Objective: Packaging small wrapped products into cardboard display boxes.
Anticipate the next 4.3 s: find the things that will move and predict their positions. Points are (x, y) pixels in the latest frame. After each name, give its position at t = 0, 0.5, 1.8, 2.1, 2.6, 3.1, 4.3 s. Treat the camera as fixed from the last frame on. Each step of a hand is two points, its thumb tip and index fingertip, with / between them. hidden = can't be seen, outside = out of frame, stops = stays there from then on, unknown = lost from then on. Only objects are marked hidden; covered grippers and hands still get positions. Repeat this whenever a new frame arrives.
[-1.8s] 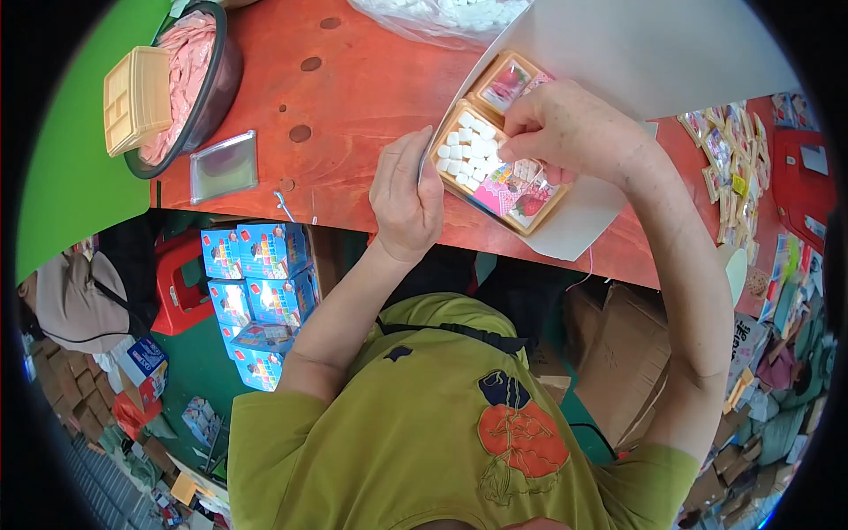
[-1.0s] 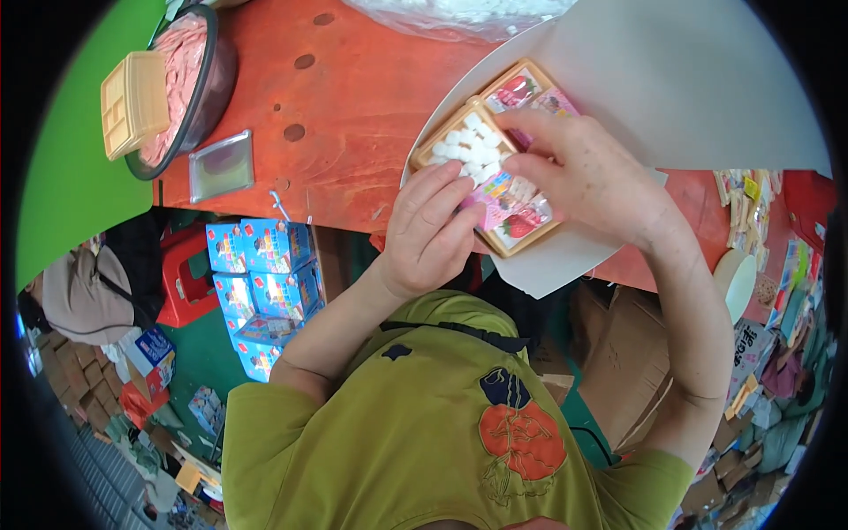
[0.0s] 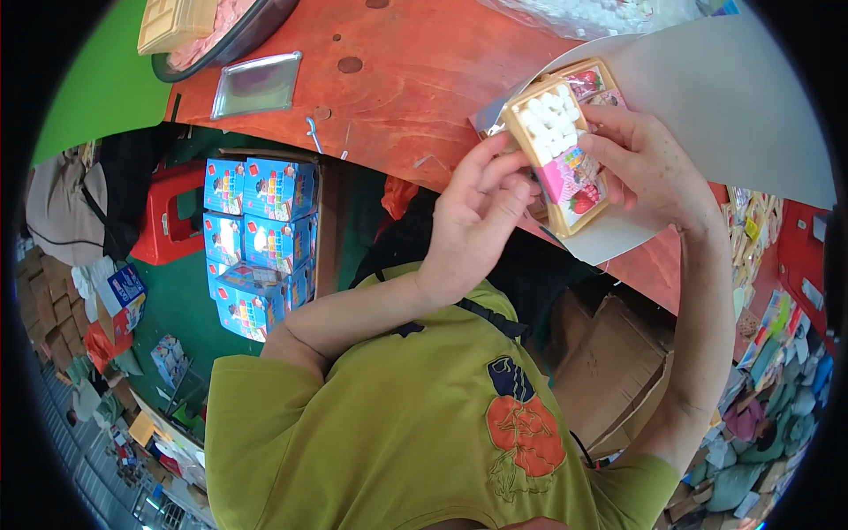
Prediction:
white cardboard display box: (576, 146) (576, 146) (589, 140) (594, 139) (595, 141) (593, 139) (585, 145)
candy packet with pink label: (559, 156) (563, 156) (587, 163) (590, 161) (580, 163) (579, 163) (568, 160)
left hand: (524, 188)/(508, 138) (540, 207)/(540, 164) (602, 178)/(617, 148) (603, 181)/(617, 150) (593, 186)/(608, 157) (593, 176)/(604, 148) (547, 224)/(574, 201)
right hand: (584, 139)/(568, 125) (589, 138)/(582, 109) (637, 146)/(635, 110) (640, 155)/(629, 134) (623, 171)/(598, 147) (620, 178)/(601, 165) (635, 183)/(641, 168)

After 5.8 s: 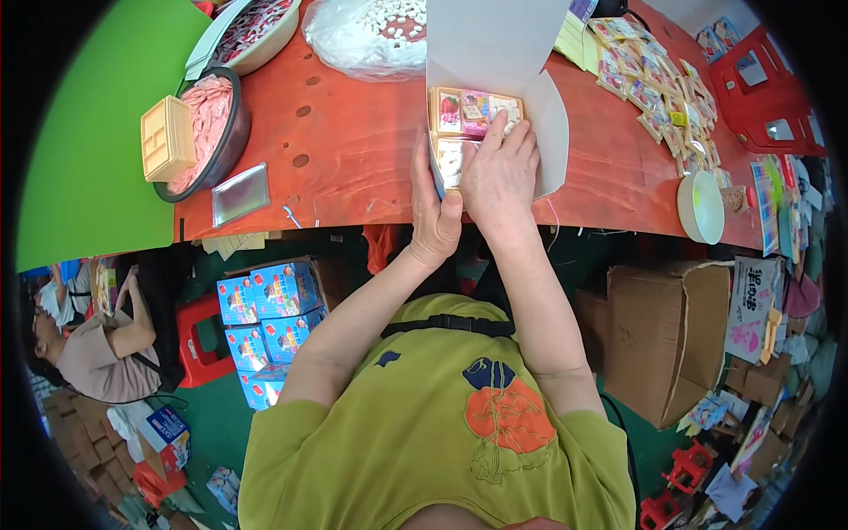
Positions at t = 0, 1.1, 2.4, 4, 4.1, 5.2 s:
white cardboard display box: (484, 132) (504, 101) (473, 118) stops
candy packet with pink label: (464, 163) (503, 121) (484, 127) stops
candy packet with yellow back label: (678, 118) (678, 118) hidden (656, 107) (641, 115) (565, 214)
wrapped candy packet: hidden hidden (673, 116) (590, 120) stops
left hand: (458, 195)/(419, 130) (504, 135)/(454, 92) (619, 226)/(619, 199) (601, 201)/(601, 184) (596, 201)/(593, 183) (570, 234)/(574, 234)
right hand: (470, 146)/(507, 116) (525, 71)/(531, 54) (681, 103)/(701, 121) (655, 117)/(669, 96) (646, 129)/(660, 105) (577, 253)/(571, 219)

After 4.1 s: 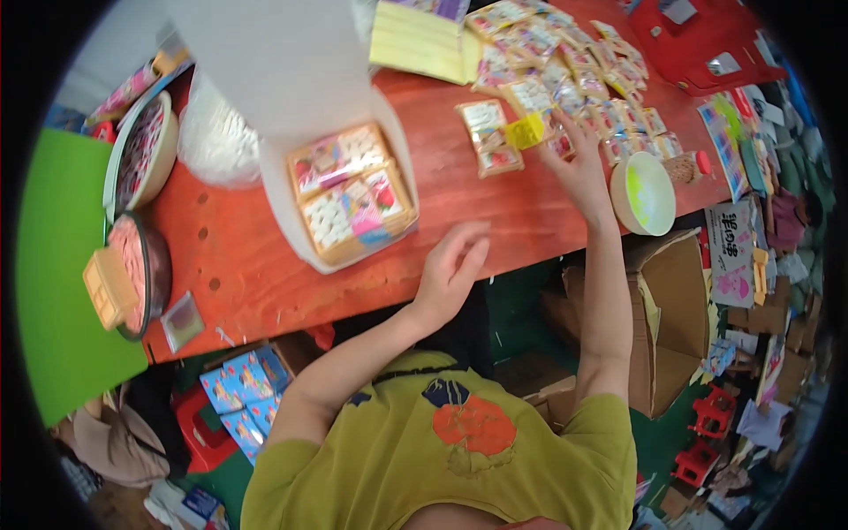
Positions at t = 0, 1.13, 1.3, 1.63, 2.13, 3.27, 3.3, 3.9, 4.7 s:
candy packet with yellow back label: (541, 122) (467, 260) (472, 256) (465, 256) (474, 263) (459, 277) (458, 277) (447, 278) (462, 267)
left hand: (487, 248)/(484, 225) (466, 286)/(472, 283) (474, 286)/(473, 281) (469, 282)/(468, 279) (469, 288)/(464, 282) (457, 276)/(456, 264) (457, 277)/(456, 264) (451, 275)/(448, 257) (458, 270)/(452, 252)
right hand: (543, 142)/(558, 107) (478, 301)/(472, 263) (487, 293)/(475, 260) (484, 278)/(471, 259) (492, 276)/(478, 269) (465, 284)/(466, 279) (464, 285)/(465, 280) (453, 293)/(456, 276) (471, 279)/(472, 265)

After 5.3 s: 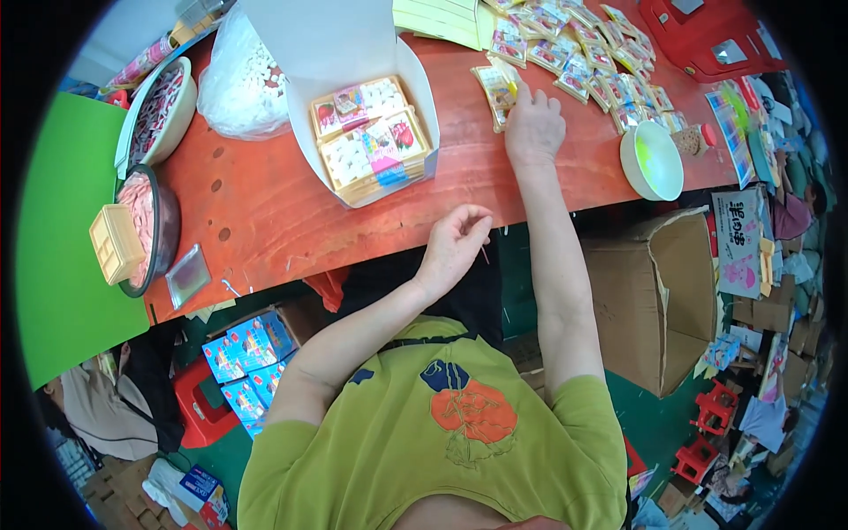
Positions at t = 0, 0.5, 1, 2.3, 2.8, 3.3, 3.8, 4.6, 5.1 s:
candy packet with yellow back label: (506, 79) (495, 88) (481, 129) (489, 139) hidden hidden hidden hidden hidden
wrapped candy packet: (496, 98) (492, 93) (479, 135) hidden hidden hidden hidden hidden hidden
candy packet with purple label: hidden hidden (500, 29) (496, 133) (494, 142) (494, 142) hidden hidden hidden
candy packet with pink label: hidden hidden hidden (516, 24) (508, 22) (513, 92) (503, 135) hidden hidden
left hand: (487, 220)/(490, 217) (469, 212)/(474, 213) (495, 183)/(489, 153) (507, 202)/(497, 176) (515, 211)/(511, 163) (515, 218)/(498, 159) (526, 226)/(517, 165) (496, 209)/(472, 168) (486, 148)/(458, 140)
right hand: (517, 103)/(524, 87) (480, 108)/(501, 86) (487, 161)/(505, 117) (505, 170)/(520, 114) (495, 37)/(531, 34) (520, 122)/(531, 87) (562, 74)/(585, 72) (510, 180)/(527, 135) (505, 125)/(513, 130)

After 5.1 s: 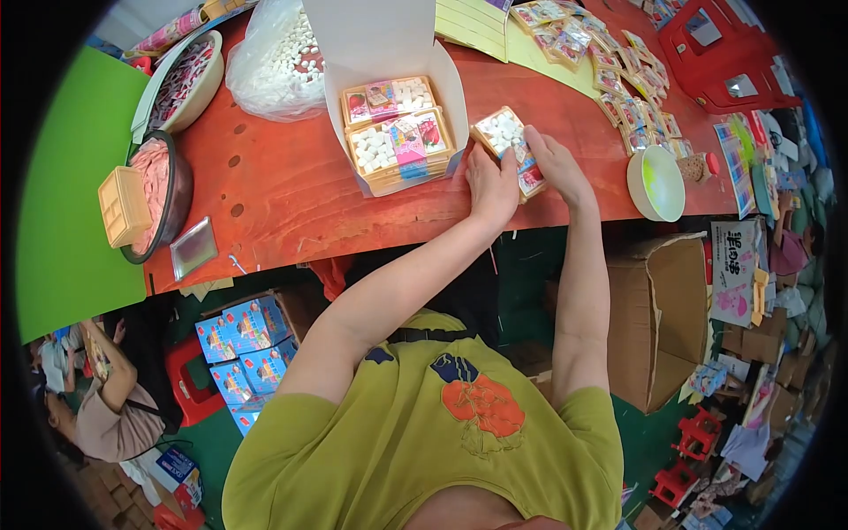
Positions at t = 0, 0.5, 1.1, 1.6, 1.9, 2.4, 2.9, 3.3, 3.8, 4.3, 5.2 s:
white cardboard display box: (396, 130) (396, 130) (396, 130) (396, 130) (396, 130) (396, 130) (389, 131) (405, 126) (388, 125) (378, 132) (378, 132)
stack of candy packets with blue label on top: (513, 152) (514, 174) (535, 162) (526, 173) (507, 223) (442, 119) (421, 108) (411, 88) (389, 90) (398, 87) (378, 83)
left hand: (511, 149)/(482, 140) (511, 168)/(486, 149) (537, 205)/(521, 137) (542, 218)/(527, 155) (517, 279)/(504, 194) (426, 99)/(439, 90) (342, 153)/(348, 136) (352, 163)/(355, 146) (339, 180)/(340, 162) (360, 109)/(370, 85) (357, 111)/(360, 91)
right hand: (529, 130)/(534, 136) (523, 169)/(514, 170) (508, 212)/(518, 170) (514, 220)/(520, 179) (495, 278)/(503, 215) (445, 146)/(434, 116) (434, 91)/(421, 90) (399, 72)/(404, 79) (366, 84)/(371, 90) (369, 80)/(366, 84) (395, 111)/(378, 72)

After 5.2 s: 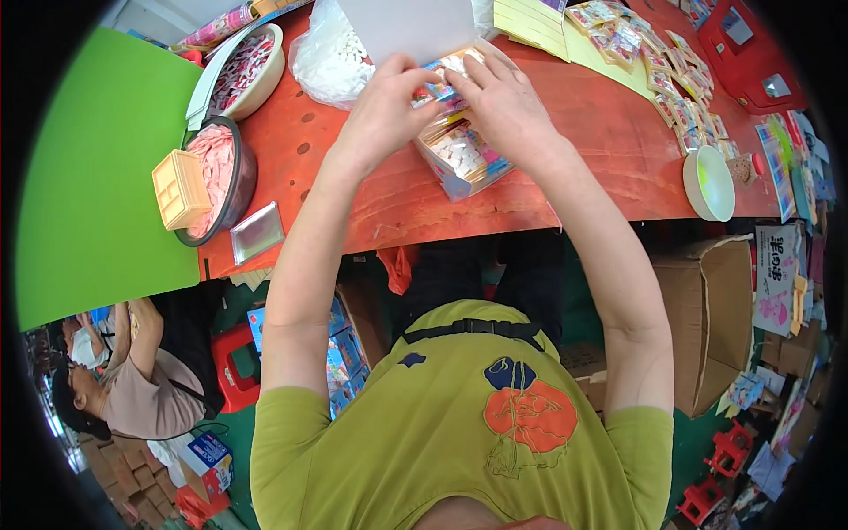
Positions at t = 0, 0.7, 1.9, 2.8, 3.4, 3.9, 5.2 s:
white cardboard display box: (457, 126) (491, 110) (443, 117) stops
stack of candy packets with blue label on top: (445, 79) (460, 63) (425, 84) stops
pale green bowl: (709, 184) (709, 184) (722, 171) (719, 184) (714, 177) stops
candy packet with blue label: hidden hidden (695, 94) (670, 90) (592, 115) (587, 112) (628, 143)
candy packet with purple label: hidden hidden hidden (687, 123) (625, 151) (616, 144) (641, 161)
candy packet with blue label: hidden hidden (702, 81) (672, 78) (604, 131) (592, 131) (592, 131)
candy packet with blue label: hidden hidden hidden hidden (656, 160) (648, 178) (648, 178)
left hand: (434, 104)/(436, 85) (486, 81)/(468, 87) (698, 136)/(701, 123) (662, 132)/(669, 112) (600, 187)/(601, 150) (585, 116)/(569, 88) (626, 158)/(620, 136)
right hand: (469, 106)/(451, 68) (487, 94)/(476, 53) (708, 184)/(711, 183) (701, 195)/(704, 189) (671, 163)/(690, 159) (621, 140)/(648, 138) (646, 162)/(639, 148)

